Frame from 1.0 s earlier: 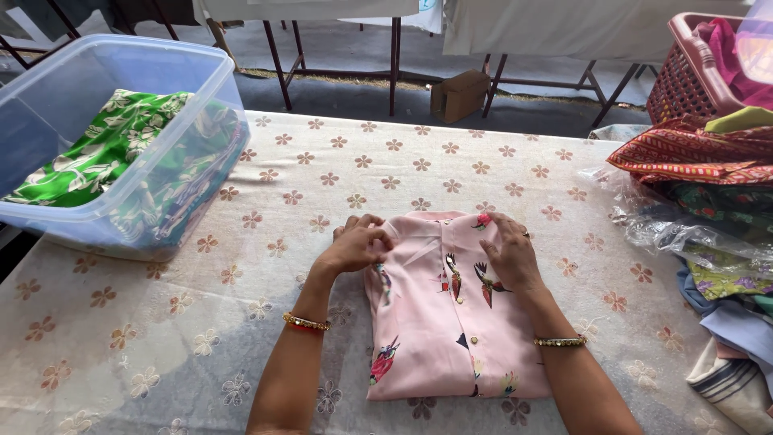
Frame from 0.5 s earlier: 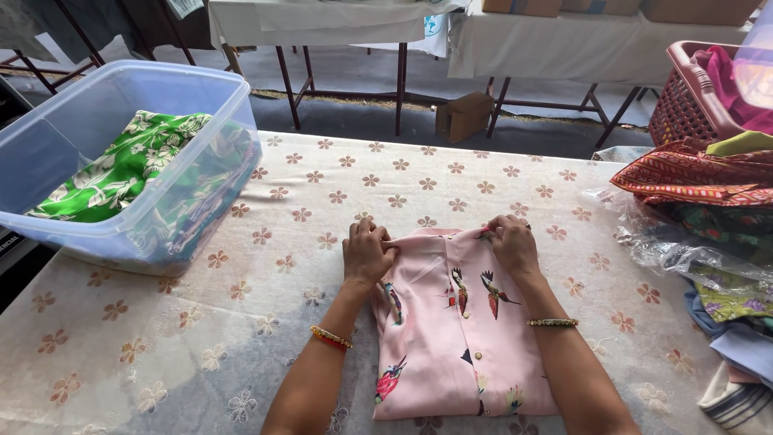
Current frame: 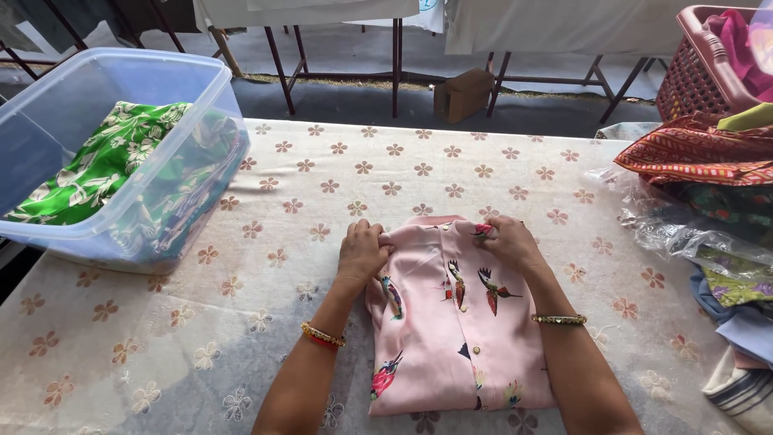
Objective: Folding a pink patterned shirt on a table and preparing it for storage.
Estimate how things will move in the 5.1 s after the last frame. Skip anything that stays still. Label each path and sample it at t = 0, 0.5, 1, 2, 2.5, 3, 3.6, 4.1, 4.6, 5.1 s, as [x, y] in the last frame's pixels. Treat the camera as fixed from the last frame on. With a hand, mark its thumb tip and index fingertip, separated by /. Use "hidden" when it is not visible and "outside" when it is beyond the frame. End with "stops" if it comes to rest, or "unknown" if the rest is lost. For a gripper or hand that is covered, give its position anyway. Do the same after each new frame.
left hand: [392, 248]/[380, 239] [388, 250]/[378, 231] [386, 258]/[380, 253] [369, 297]/[366, 280] [383, 299]/[401, 290] [388, 303]/[404, 287] [396, 305]/[408, 293] [373, 253]/[369, 248] [388, 258]/[403, 248] [381, 264]/[375, 251]
right hand: [476, 243]/[485, 231] [477, 237]/[482, 228] [492, 228]/[498, 205] [408, 302]/[385, 292] [412, 285]/[409, 279] [412, 283]/[407, 277] [412, 282]/[406, 277] [412, 281]/[409, 275] [408, 287]/[400, 279] [412, 303]/[390, 292]

